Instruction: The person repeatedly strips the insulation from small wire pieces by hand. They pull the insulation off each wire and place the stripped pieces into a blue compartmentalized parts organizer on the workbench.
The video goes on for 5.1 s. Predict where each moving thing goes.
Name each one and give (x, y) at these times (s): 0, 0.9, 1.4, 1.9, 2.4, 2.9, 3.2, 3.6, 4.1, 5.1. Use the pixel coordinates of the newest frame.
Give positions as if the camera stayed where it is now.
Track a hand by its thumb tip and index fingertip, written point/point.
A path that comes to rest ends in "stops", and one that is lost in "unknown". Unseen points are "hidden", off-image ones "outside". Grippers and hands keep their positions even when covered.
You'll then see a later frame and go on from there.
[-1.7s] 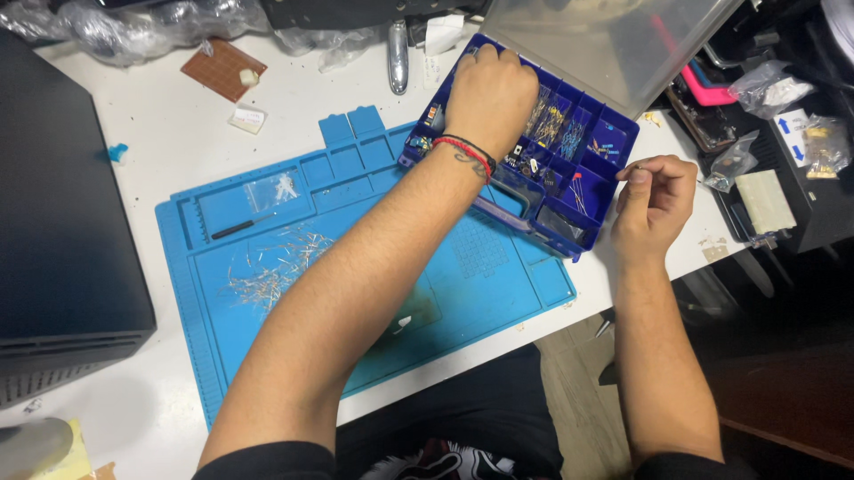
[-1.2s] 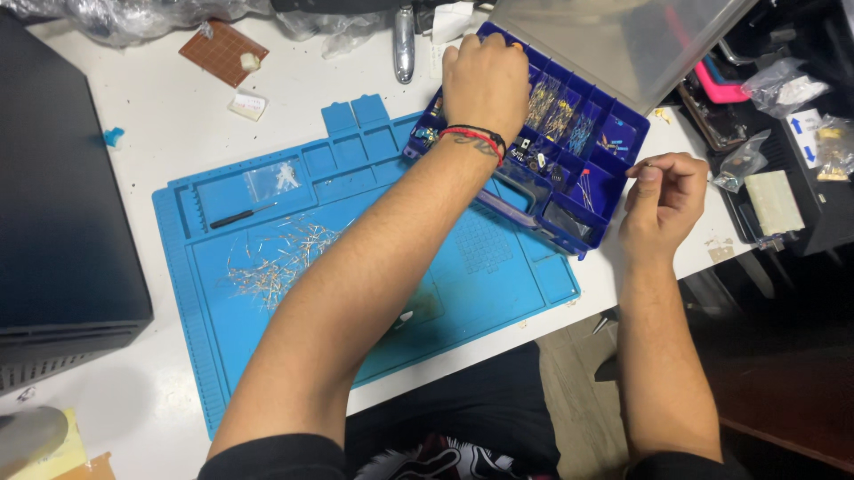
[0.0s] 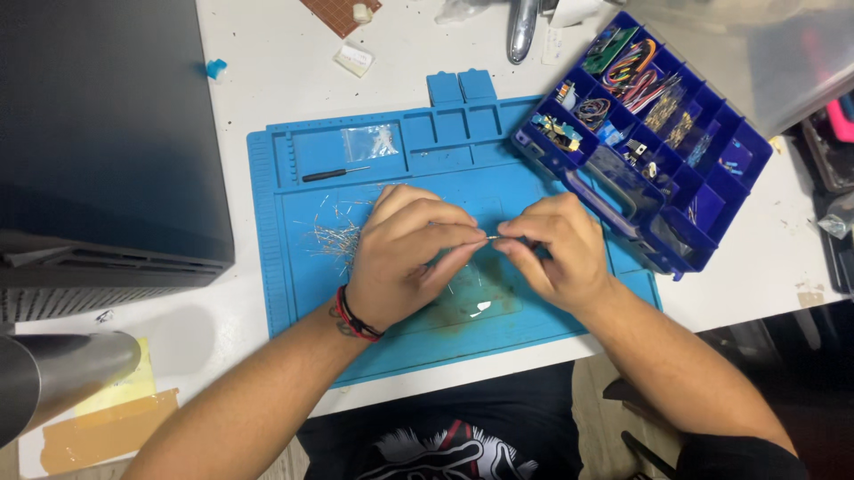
small component with thin wire leads: (492, 237) (494, 248) (563, 224) (689, 87) (649, 82) hidden hidden hidden hidden hidden
left hand: (478, 240)/(483, 241) (482, 251)/(482, 251) (481, 255)/(478, 227) (445, 221)/(451, 216) (440, 218)/(448, 214) (438, 216)/(448, 215) (439, 216)/(449, 213) (435, 212)/(446, 210) (420, 199)/(429, 198) (365, 168)/(387, 159)
right hand: (500, 239)/(501, 228) (495, 246)/(500, 240) (586, 215)/(581, 222) (698, 98)/(696, 78) (671, 86)/(656, 73) (656, 92)/(661, 58) (646, 102)/(640, 86) (644, 109)/(645, 92) (648, 100)/(652, 96) (459, 252)/(463, 245)

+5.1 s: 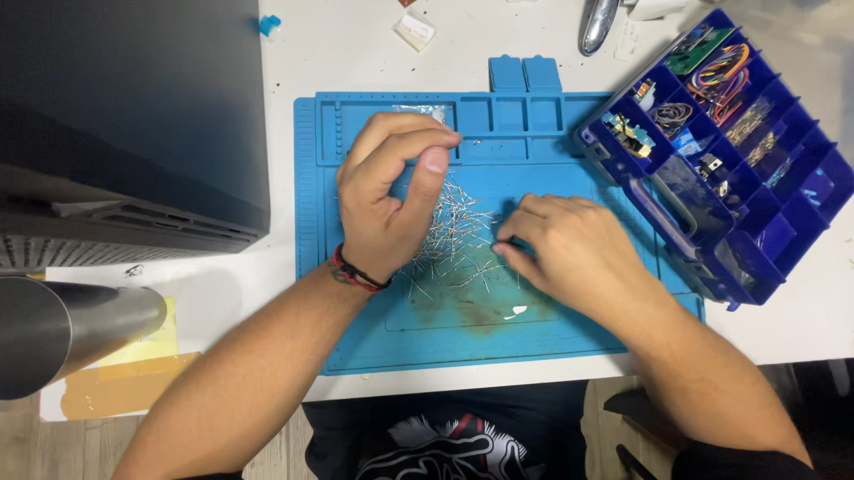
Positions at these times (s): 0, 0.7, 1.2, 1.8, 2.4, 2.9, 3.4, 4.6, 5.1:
small resistor with wire leads: hidden hidden (511, 193) (511, 195) (513, 197) (515, 196) (527, 211) hidden hidden
left hand: (437, 149)/(458, 141) (465, 156)/(482, 145) (498, 198)/(506, 190) (504, 193)/(508, 191) (504, 192)/(510, 193) (502, 191)/(511, 189) (518, 216)/(520, 212) (488, 169)/(495, 178) (434, 141)/(463, 151)
right hand: (503, 248)/(508, 241) (476, 237)/(487, 235) (520, 196)/(517, 193) (517, 198)/(517, 194) (517, 202)/(523, 191) (520, 200)/(523, 189) (523, 211)/(533, 204) outside (519, 216)/(510, 216)

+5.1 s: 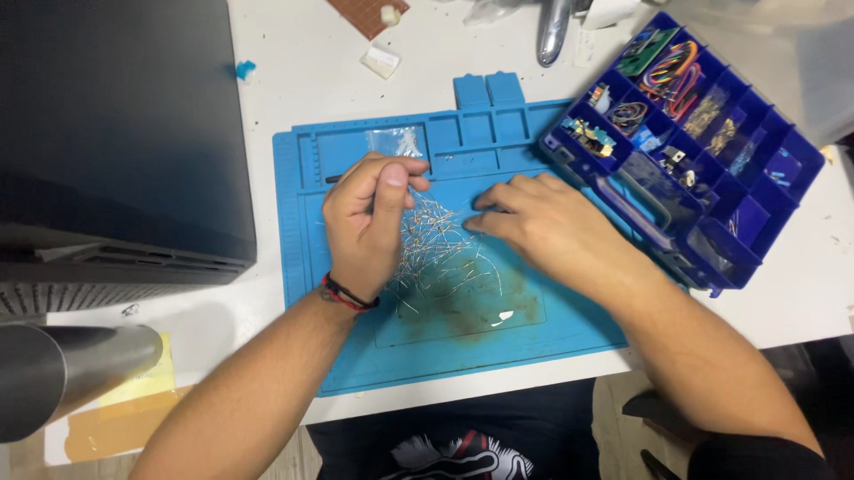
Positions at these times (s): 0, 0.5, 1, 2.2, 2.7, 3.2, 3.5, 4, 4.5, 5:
left hand: (393, 165)/(425, 171) (424, 176)/(448, 178) (475, 215)/(482, 210) (473, 219)/(474, 218) (480, 222)/(479, 220) (478, 225)/(478, 222) (486, 224)/(487, 220) (483, 228)/(486, 226) (481, 224)/(482, 223) (480, 222)/(478, 216)
right hand: (493, 227)/(483, 228) (477, 227)/(491, 223) (498, 213)/(498, 217) (500, 214)/(504, 212) (503, 215)/(507, 216) (491, 227)/(494, 207) (490, 228)/(497, 219) (492, 226)/(500, 225) (492, 225)/(502, 223) (501, 223)/(509, 221)

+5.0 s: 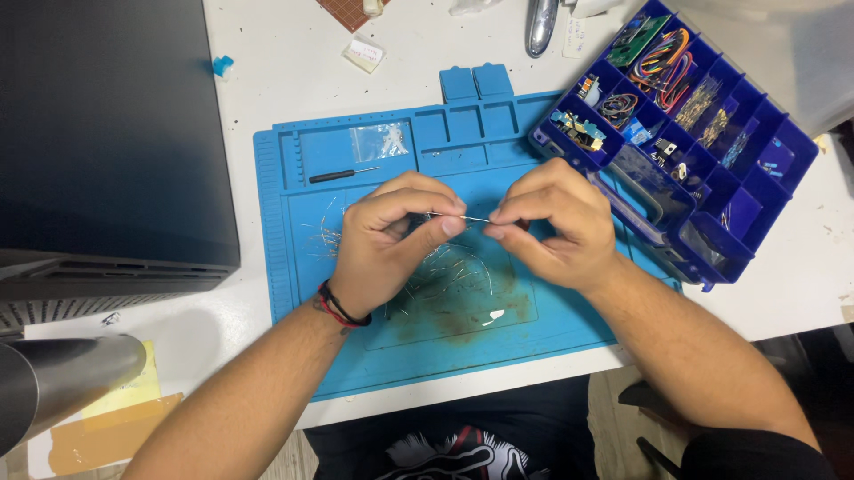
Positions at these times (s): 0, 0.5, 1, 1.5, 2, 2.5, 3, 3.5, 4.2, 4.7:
left hand: (464, 220)/(462, 215) (465, 229)/(465, 206) (449, 210)/(462, 206) (451, 205)/(462, 203) (396, 174)/(409, 158) (400, 174)/(413, 156) (466, 222)/(472, 200) (464, 216)/(471, 207) (468, 218)/(475, 212) (471, 223)/(476, 213)
right hand: (487, 221)/(495, 219) (509, 208)/(513, 206) (835, 98)/(835, 96) (779, 94)/(821, 35) (589, 167)/(586, 144) (462, 228)/(480, 229) (474, 213)/(477, 215) (475, 207)/(477, 214) (478, 211)/(479, 210) (483, 215)/(486, 212)

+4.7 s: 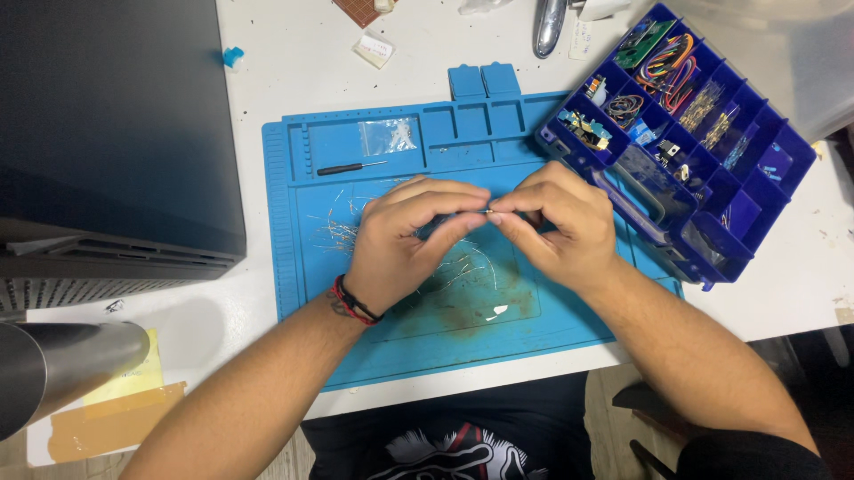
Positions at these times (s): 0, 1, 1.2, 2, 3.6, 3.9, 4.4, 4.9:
small resistor with wire leads: (488, 211) (492, 218) (491, 219) (742, 123) hidden hidden hidden hidden
left hand: (480, 215)/(487, 204) (481, 224)/(484, 219) (482, 226)/(485, 222) (435, 188)/(445, 199) outside (432, 411)/(397, 361) (412, 165)/(418, 173) (448, 201)/(457, 192)
right hand: (491, 208)/(494, 206) (507, 210)/(511, 213) (515, 207)/(516, 210) (769, 122)/(771, 118) outside/(836, 354) (539, 297)/(535, 279) (426, 248)/(439, 246) (471, 184)/(468, 185)

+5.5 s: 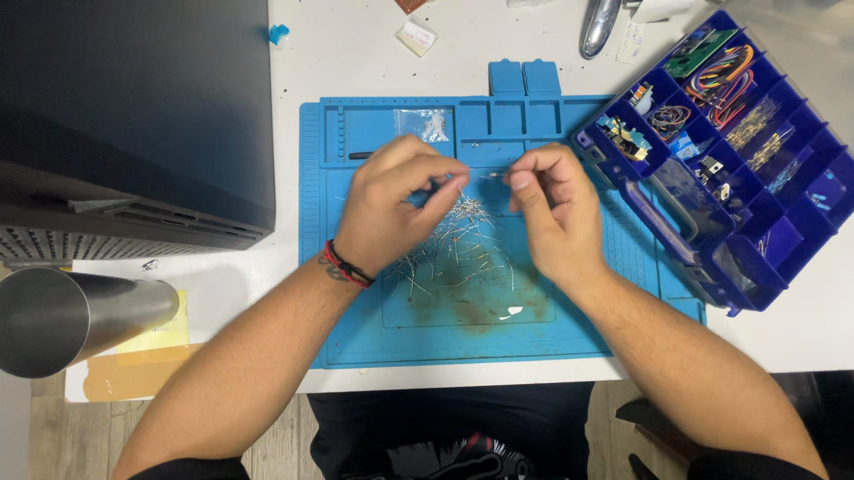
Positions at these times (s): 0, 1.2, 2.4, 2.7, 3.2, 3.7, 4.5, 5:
small resistor with wire leads: (495, 175) (478, 197) (724, 150) (781, 139) hidden hidden hidden hidden
left hand: (458, 177)/(465, 171) (465, 190)/(464, 197) (475, 224)/(473, 176) (457, 223)/(470, 184) (452, 219)/(462, 175) (431, 199)/(449, 159) (475, 200)/(476, 199) (470, 190)/(480, 191)
right hand: (520, 170)/(514, 173) (489, 193)/(493, 195) (823, 112)/(824, 124) (794, 147)/(804, 141) (813, 144)/(792, 138) (482, 226)/(483, 188) (487, 201)/(492, 199) (494, 200)/(495, 199)

